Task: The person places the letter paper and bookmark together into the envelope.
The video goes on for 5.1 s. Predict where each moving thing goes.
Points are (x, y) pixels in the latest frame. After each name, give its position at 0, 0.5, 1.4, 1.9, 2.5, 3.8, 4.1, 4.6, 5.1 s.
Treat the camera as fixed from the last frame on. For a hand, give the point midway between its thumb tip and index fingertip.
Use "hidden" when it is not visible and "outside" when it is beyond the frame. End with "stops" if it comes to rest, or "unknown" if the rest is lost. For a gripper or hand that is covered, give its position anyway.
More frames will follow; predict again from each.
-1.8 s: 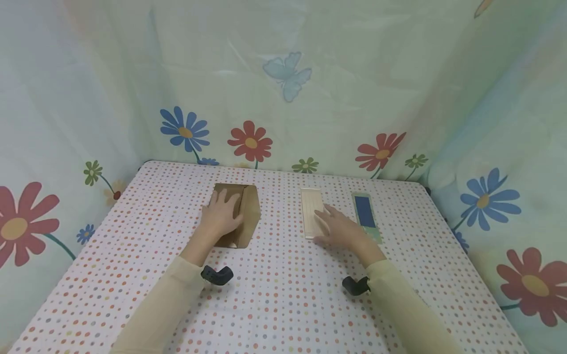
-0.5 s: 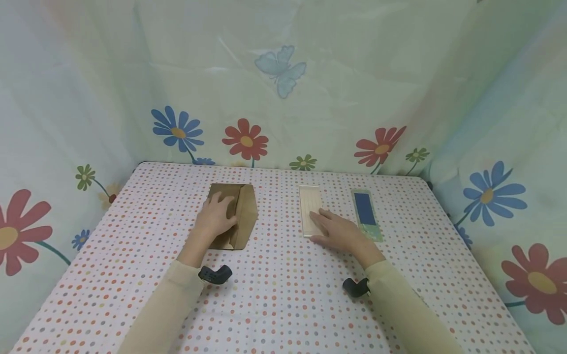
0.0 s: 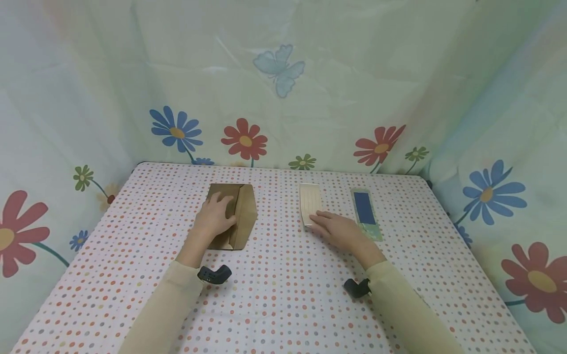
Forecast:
folded cream letter paper: (311, 207) (311, 205) (313, 206) (312, 206) (312, 205) (311, 211) (309, 213) (304, 217) (298, 217)
right hand: (323, 222) (325, 221) (334, 211) (331, 219) (332, 217) (334, 219) (334, 222) (328, 226) (322, 225)

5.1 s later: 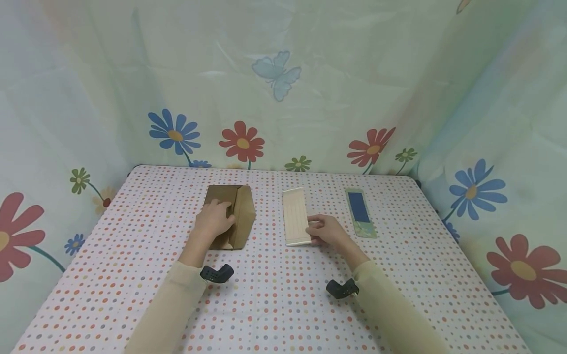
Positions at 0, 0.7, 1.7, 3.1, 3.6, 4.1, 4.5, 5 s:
folded cream letter paper: (296, 216) (284, 216) (264, 218) (252, 217) (249, 217) (247, 216) (245, 216) (243, 215)
right hand: (319, 224) (308, 224) (287, 225) (271, 227) (262, 236) (261, 235) (258, 235) (254, 234)

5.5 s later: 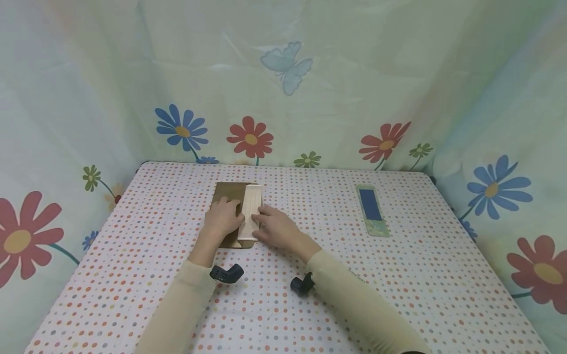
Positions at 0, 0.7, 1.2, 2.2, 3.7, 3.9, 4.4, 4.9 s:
right hand: (265, 225) (262, 226) (258, 226) (258, 222) (285, 215) (298, 216) (338, 217) (372, 218)

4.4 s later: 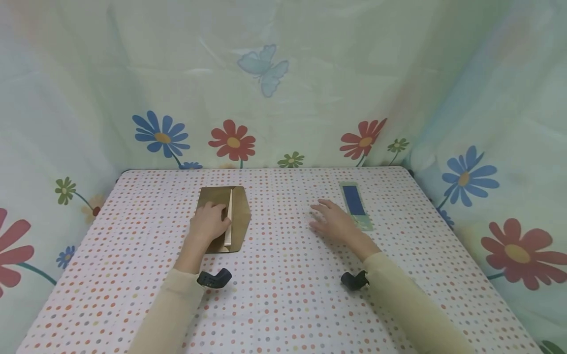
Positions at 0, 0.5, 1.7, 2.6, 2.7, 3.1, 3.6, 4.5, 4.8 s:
right hand: (324, 214) (356, 213) (373, 216) stops

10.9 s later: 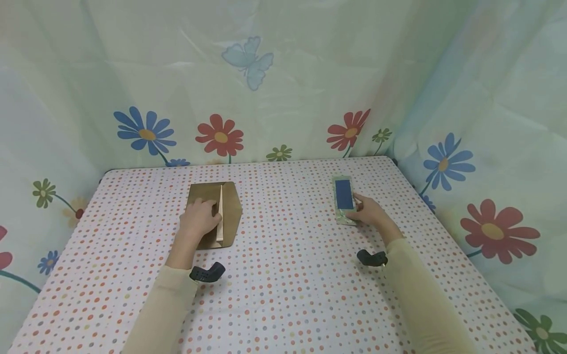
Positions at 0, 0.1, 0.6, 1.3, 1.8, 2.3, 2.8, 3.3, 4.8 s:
green and blue bookmark: (345, 200) (345, 199) (345, 200) (342, 200) (340, 200) (337, 199) (332, 198) (324, 197) (304, 198)
right hand: (364, 203) (363, 204) (363, 204) (360, 203) (359, 202) (356, 201) (350, 201) (344, 199) (323, 200)

